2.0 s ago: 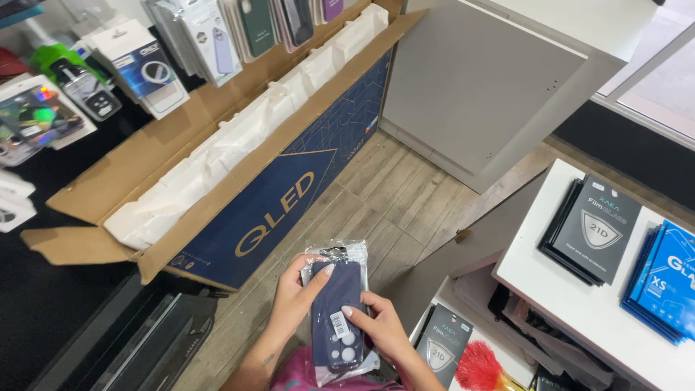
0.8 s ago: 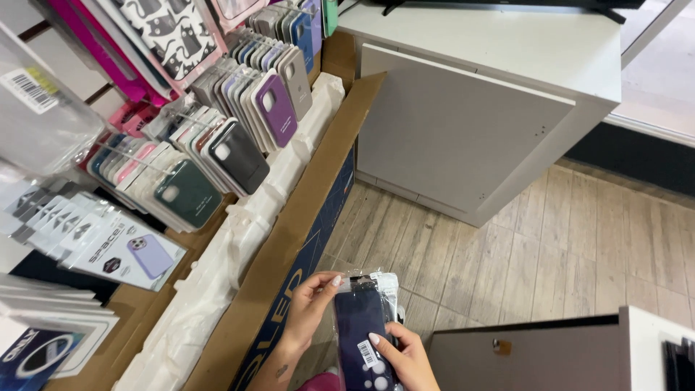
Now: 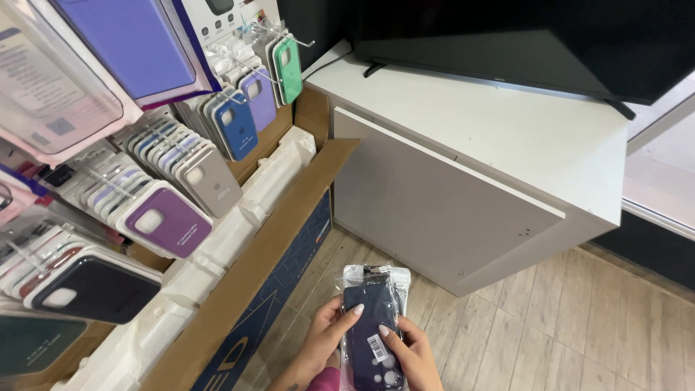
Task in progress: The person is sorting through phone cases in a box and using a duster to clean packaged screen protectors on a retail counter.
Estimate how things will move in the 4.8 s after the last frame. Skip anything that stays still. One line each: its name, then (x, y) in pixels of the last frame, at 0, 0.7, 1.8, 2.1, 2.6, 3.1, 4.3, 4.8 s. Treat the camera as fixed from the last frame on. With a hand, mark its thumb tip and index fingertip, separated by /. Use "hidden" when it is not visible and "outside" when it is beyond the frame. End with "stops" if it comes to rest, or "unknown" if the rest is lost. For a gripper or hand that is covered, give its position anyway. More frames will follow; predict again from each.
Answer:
navy blue phone case: (372, 335) (368, 170) (393, 159) (408, 161) (396, 157) (367, 180) (377, 187) (369, 233)
clear plastic sleeve with barcode: (372, 329) (368, 167) (390, 156) (405, 158) (391, 155) (361, 178) (373, 187) (364, 232)
black phone case in white-edged packaging: (391, 285) (384, 133) (381, 132) (395, 132) (389, 126) (361, 153) (368, 159) (347, 204)
left hand: (360, 307)/(366, 298) (362, 145)/(365, 145) (356, 132)/(363, 140) (376, 135)/(374, 138) (388, 151)/(384, 153) (356, 172)/(347, 176) (364, 181)/(358, 181) (355, 231)/(346, 229)
right hand: (381, 328)/(377, 327) (379, 172)/(372, 170) (393, 155)/(395, 161) (405, 157)/(405, 165) (401, 141)/(403, 148) (357, 26)/(344, 28) (337, 47)/(337, 47) (346, 195)/(334, 200)

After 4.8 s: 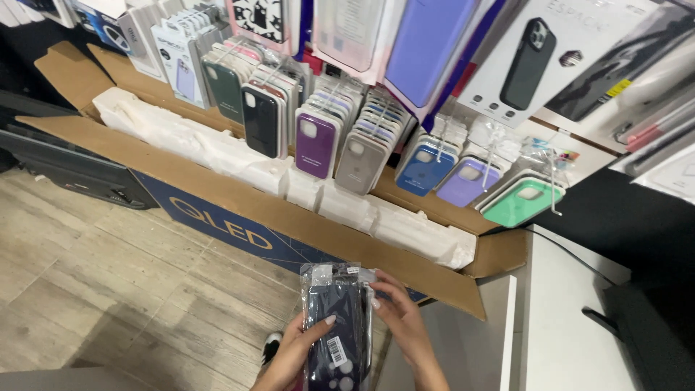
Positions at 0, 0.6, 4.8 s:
navy blue phone case: (335, 337) (218, 300) hidden
clear plastic sleeve with barcode: (335, 330) (219, 294) hidden
black phone case in white-edged packaging: (365, 304) (250, 263) hidden
left hand: (332, 318)/(337, 308) (213, 284)/(222, 276) unknown
right hand: (374, 300)/(368, 289) (249, 278)/(251, 269) outside

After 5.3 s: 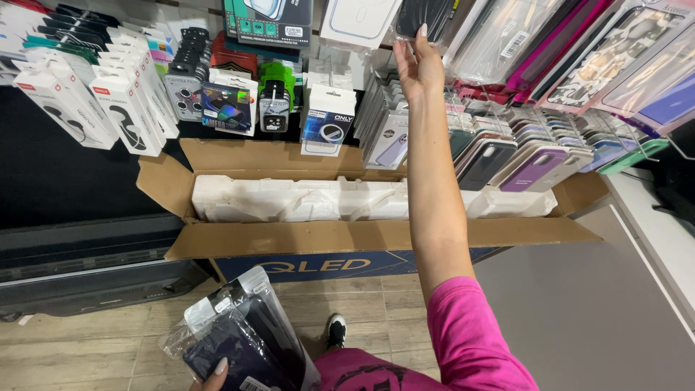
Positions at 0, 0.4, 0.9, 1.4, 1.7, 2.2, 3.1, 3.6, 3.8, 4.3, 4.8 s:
navy blue phone case: hidden hidden (267, 355) (286, 346) (276, 351) (269, 340) (268, 344) (260, 344) (259, 348) (262, 334) (312, 295)
clear plastic sleeve with barcode: hidden hidden (265, 347) (285, 340) (273, 342) (265, 331) (265, 336) (256, 336) (255, 341) (257, 326) (312, 286)
black phone case in white-edged packaging: hidden hidden (280, 294) (314, 283) (423, 86) (438, 49) outside outside outside (438, 0) (438, 0)
right hand: (420, 33)/(420, 38) (420, 36)/(414, 44) (294, 283)/(282, 278) (328, 244)/(327, 241) (472, 42)/(474, 33) unknown

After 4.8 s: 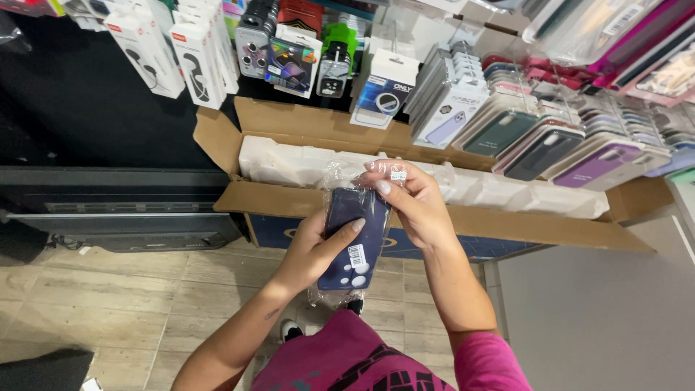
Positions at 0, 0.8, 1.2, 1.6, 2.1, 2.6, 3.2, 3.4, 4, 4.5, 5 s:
navy blue phone case: (352, 239) outside outside outside (465, 19) (457, 33) (484, 24) (493, 12) outside (579, 46) (328, 242)
clear plastic sleeve with barcode: (353, 230) outside outside outside outside outside outside outside outside outside (288, 154)
left hand: (360, 224)/(370, 215) (312, 273)/(321, 282) (301, 274)/(312, 283) unknown
right hand: (379, 183)/(371, 166) outside outside outside outside (469, 10)/(476, 19) (508, 1)/(517, 6) outside outside (602, 50)/outside (328, 224)/(324, 203)

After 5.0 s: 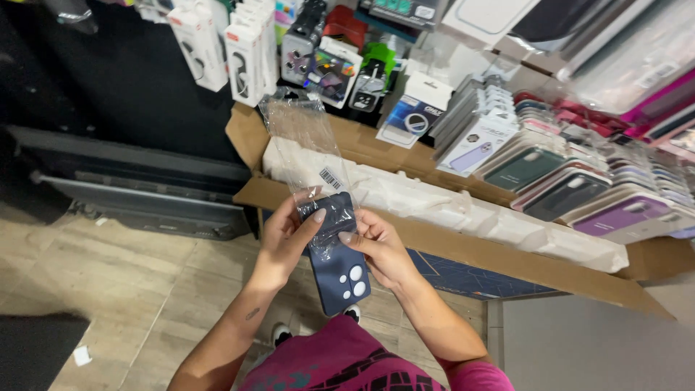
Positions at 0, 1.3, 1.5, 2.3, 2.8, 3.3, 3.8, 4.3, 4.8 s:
navy blue phone case: (337, 255) (285, 303) (278, 304) (293, 285) (297, 212) (302, 227) (293, 227) (305, 229) (308, 233)
clear plastic sleeve with barcode: (312, 163) (186, 254) (179, 261) (198, 266) (225, 244) (267, 235) (282, 285) (308, 281) (309, 272)
left hand: (327, 211)/(321, 187) (213, 287)/(138, 291) (255, 307)/(208, 291) (185, 273)/(183, 279) (220, 253)/(224, 260) (256, 239)/(263, 248) (277, 236)/(283, 244) (287, 242)/(280, 255) (297, 236)/(296, 244)
right hand: (339, 237)/(338, 216) (277, 284)/(264, 244) (264, 289)/(249, 251) (300, 258)/(297, 246) (325, 190)/(334, 191) (317, 186)/(322, 177) (291, 184)/(319, 187) (288, 187)/(343, 187) (290, 200)/(347, 194)

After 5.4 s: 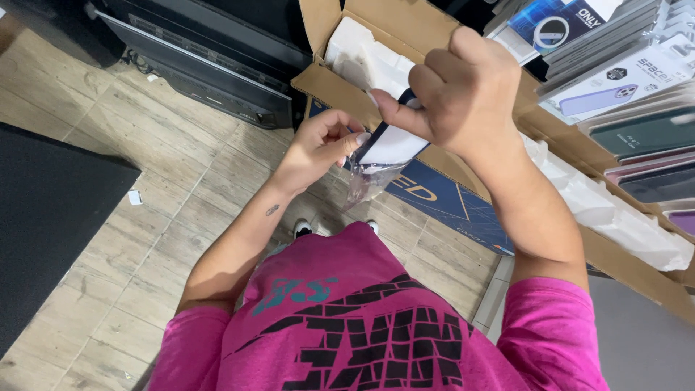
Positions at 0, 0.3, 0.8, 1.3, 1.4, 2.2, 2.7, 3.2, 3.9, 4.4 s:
navy blue phone case: (390, 139) (375, 146) (392, 139) (396, 150) (393, 153) (365, 159) (373, 148) (362, 156) (378, 184) (384, 210)
clear plastic sleeve with barcode: (371, 179) (358, 178) (349, 188) (353, 197) (353, 197) (354, 180) (365, 158) (362, 156) (378, 179) (388, 205)
left hand: (364, 136)/(360, 135) (362, 121)/(362, 121) (370, 150)/(363, 113) (368, 144)/(370, 124) (370, 146)/(368, 129) (360, 116)/(345, 103) (370, 114)/(355, 106) (353, 104)/(340, 97) (399, 160)/(396, 141) (418, 187)/(425, 160)
right hand: (374, 83)/(445, 103) (362, 106)/(413, 107) (402, 76)/(445, 104) (410, 86)/(452, 113) (407, 90)/(451, 118) (366, 125)/(390, 127) (366, 143)/(374, 134) (383, 151)/(385, 138) (413, 150)/(414, 140) (434, 161)/(435, 158)

